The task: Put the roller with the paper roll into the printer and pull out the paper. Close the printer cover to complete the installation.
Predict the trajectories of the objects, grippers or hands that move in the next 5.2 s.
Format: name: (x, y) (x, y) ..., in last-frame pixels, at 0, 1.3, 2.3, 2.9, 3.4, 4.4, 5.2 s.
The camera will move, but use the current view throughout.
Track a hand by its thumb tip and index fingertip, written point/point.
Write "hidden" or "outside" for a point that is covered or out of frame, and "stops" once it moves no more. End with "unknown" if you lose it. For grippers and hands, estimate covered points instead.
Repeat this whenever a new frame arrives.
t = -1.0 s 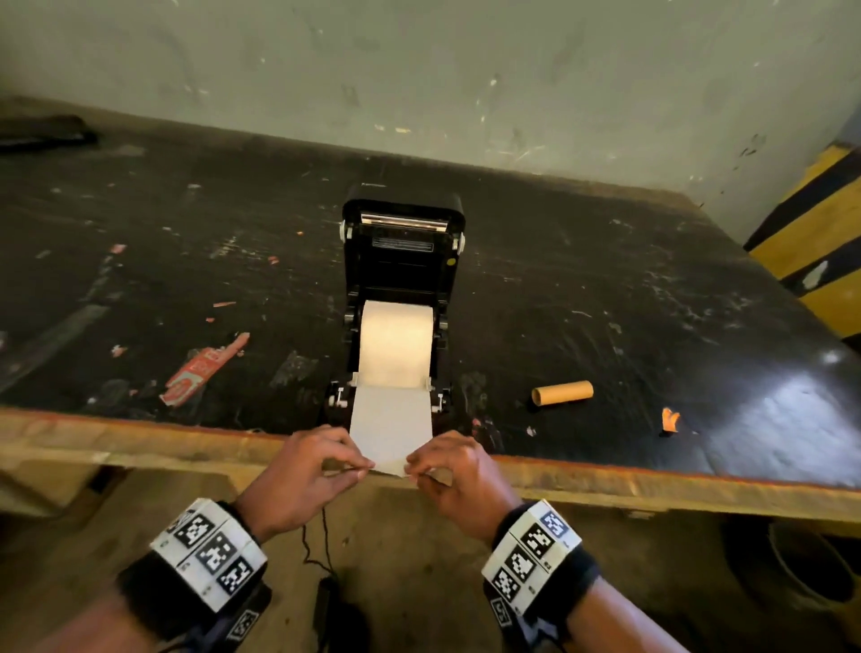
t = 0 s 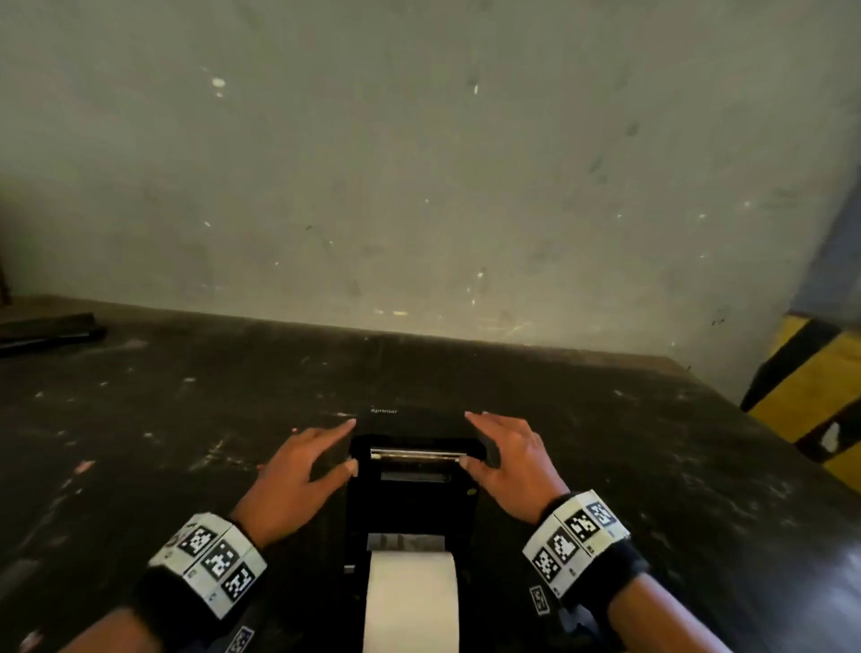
black printer cover: (413, 474) (421, 622) (420, 638) stops
left hand: (354, 465)/(359, 417) outside/(359, 604) outside/(345, 626) stops
right hand: (461, 453)/(466, 406) outside/(477, 605) outside/(484, 630) outside/(482, 630) stops

